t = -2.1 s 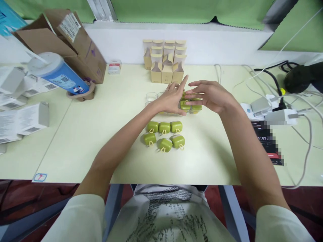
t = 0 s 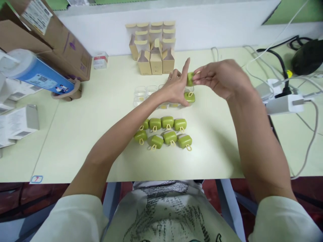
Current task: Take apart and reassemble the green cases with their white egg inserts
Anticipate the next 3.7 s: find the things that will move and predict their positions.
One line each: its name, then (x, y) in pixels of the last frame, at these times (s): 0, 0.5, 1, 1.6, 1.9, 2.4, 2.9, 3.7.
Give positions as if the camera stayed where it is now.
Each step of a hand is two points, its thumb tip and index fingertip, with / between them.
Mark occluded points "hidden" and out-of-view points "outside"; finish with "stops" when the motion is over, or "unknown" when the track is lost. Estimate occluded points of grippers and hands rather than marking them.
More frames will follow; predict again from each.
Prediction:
green case with yellow loop: (190, 79) (190, 85) (196, 93) (195, 124) stops
green case with yellow loop: (190, 97) (190, 98) (200, 108) (200, 136) stops
left hand: (193, 108)/(191, 57) (193, 107)/(189, 57) (193, 111)/(190, 59) (142, 86)/(146, 74) (140, 95)/(146, 92) (141, 98)/(149, 93) (148, 91)/(154, 87) (140, 97)/(146, 90)
right hand: (196, 69)/(199, 70) (189, 86)/(190, 84) (202, 90)/(203, 95) (210, 122)/(206, 120) (199, 102)/(194, 102) (189, 92)/(189, 93) (182, 90)/(178, 85) (165, 95)/(161, 96)

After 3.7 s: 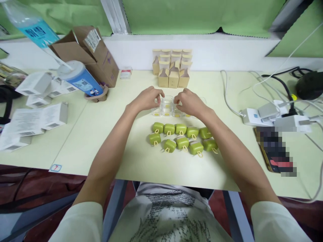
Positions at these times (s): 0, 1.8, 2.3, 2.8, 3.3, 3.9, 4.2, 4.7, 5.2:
left hand: (157, 104)/(162, 99) (169, 101)/(170, 102) (162, 100)/(164, 97) (158, 107)/(162, 99) (158, 103)/(163, 98) (158, 104)/(163, 100) (165, 102)/(168, 100) (170, 104)/(169, 105) (157, 116)/(155, 89)
right hand: (179, 105)/(175, 105) (201, 101)/(199, 104) (202, 107)/(198, 108) (200, 105)/(197, 107) (202, 103)/(195, 101) (201, 104)/(189, 101) (184, 102)/(179, 99) (179, 103)/(174, 104) (197, 118)/(202, 92)

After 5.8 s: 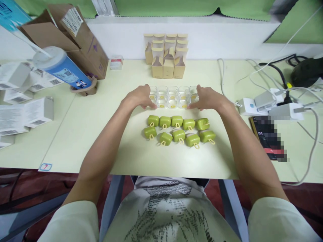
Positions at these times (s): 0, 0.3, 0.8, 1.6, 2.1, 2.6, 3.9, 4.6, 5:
left hand: (156, 110)/(151, 98) (156, 108)/(151, 94) (160, 109)/(154, 76) (161, 108)/(159, 82) (151, 105)/(150, 77) (159, 107)/(156, 80) (164, 95)/(169, 83) (162, 93)/(169, 84) (163, 91)/(171, 84)
right hand: (185, 110)/(193, 93) (183, 109)/(194, 92) (186, 107)/(197, 74) (170, 106)/(185, 75) (187, 107)/(199, 79) (191, 109)/(195, 81) (191, 94)/(188, 94) (184, 95)/(180, 96) (191, 89)/(184, 87)

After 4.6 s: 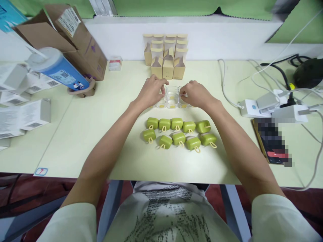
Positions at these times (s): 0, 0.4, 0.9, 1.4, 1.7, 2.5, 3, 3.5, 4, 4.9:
green case with yellow loop: (152, 124) (152, 124) (152, 124) (152, 124) (152, 124) (152, 124) (152, 124) (152, 124) (153, 121) (156, 111)
left hand: (161, 94)/(169, 85) (162, 93)/(171, 85) (168, 93)/(177, 87) (169, 93)/(177, 87) (171, 94)/(179, 88) (156, 96)/(157, 75) (158, 109)/(149, 83) (156, 110)/(148, 82) (151, 123)/(159, 116) (154, 111)/(151, 107)
right hand: (184, 96)/(179, 97) (191, 90)/(183, 88) (193, 93)/(190, 96) (195, 93)/(190, 96) (194, 93)/(190, 97) (197, 92)/(200, 78) (184, 109)/(192, 85) (183, 110)/(193, 83) (196, 119)/(189, 103) (156, 116)/(150, 105)

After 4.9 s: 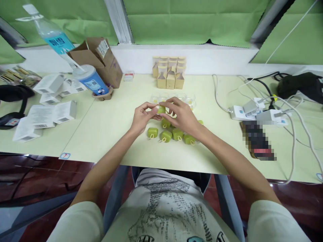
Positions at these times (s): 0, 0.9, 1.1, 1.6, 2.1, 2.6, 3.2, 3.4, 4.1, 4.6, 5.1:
green case with yellow loop: (161, 110) (165, 110) (166, 109) (167, 104) (154, 116) stops
green case with yellow loop: (152, 132) (152, 132) (152, 132) (152, 132) (152, 132) (152, 132) (152, 132) (152, 132) (152, 132) (150, 125) (179, 88)
white egg insert: hidden (159, 111) (159, 110) (146, 103) (141, 101) (174, 97) (200, 99) stops
left hand: (160, 108)/(158, 107) (164, 113)/(163, 106) (163, 112)/(164, 106) (148, 104)/(147, 99) (140, 99)/(140, 97) (157, 111)/(159, 105) (155, 113)/(156, 115) (160, 120)/(158, 122) (153, 135)/(158, 130) (155, 128)/(158, 122) (186, 99)/(183, 88)
right hand: (162, 113)/(157, 105) (162, 106)/(160, 109) (161, 106)/(162, 109) (164, 107)/(162, 99) (153, 117)/(153, 114) (171, 100)/(172, 95) (199, 100)/(199, 94) (198, 102)/(197, 97) (208, 90)/(207, 85) (196, 90)/(192, 88) (182, 92)/(172, 83)

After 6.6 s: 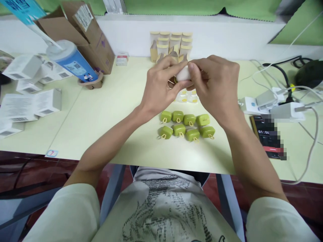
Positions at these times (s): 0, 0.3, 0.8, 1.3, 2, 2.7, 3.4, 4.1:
green case with yellow loop: (174, 80) (187, 84) (185, 82) (187, 79) (147, 122) (149, 117) stops
white egg insert: (183, 74) (185, 75) (181, 71) (179, 68) (158, 51) (190, 79) (207, 96) (205, 96)
left hand: (195, 81)/(192, 67) (189, 77)/(191, 69) (186, 74)/(190, 67) (186, 70)/(187, 62) (172, 57)/(155, 42) (181, 52)/(179, 74) (170, 54)/(171, 63) (172, 61)/(168, 72)
right hand: (190, 63)/(183, 78) (190, 63)/(193, 88) (184, 64)/(182, 80) (180, 58)/(184, 72) (149, 126)/(145, 131) (184, 87)/(186, 73) (207, 101)/(209, 92) (204, 101)/(206, 90)

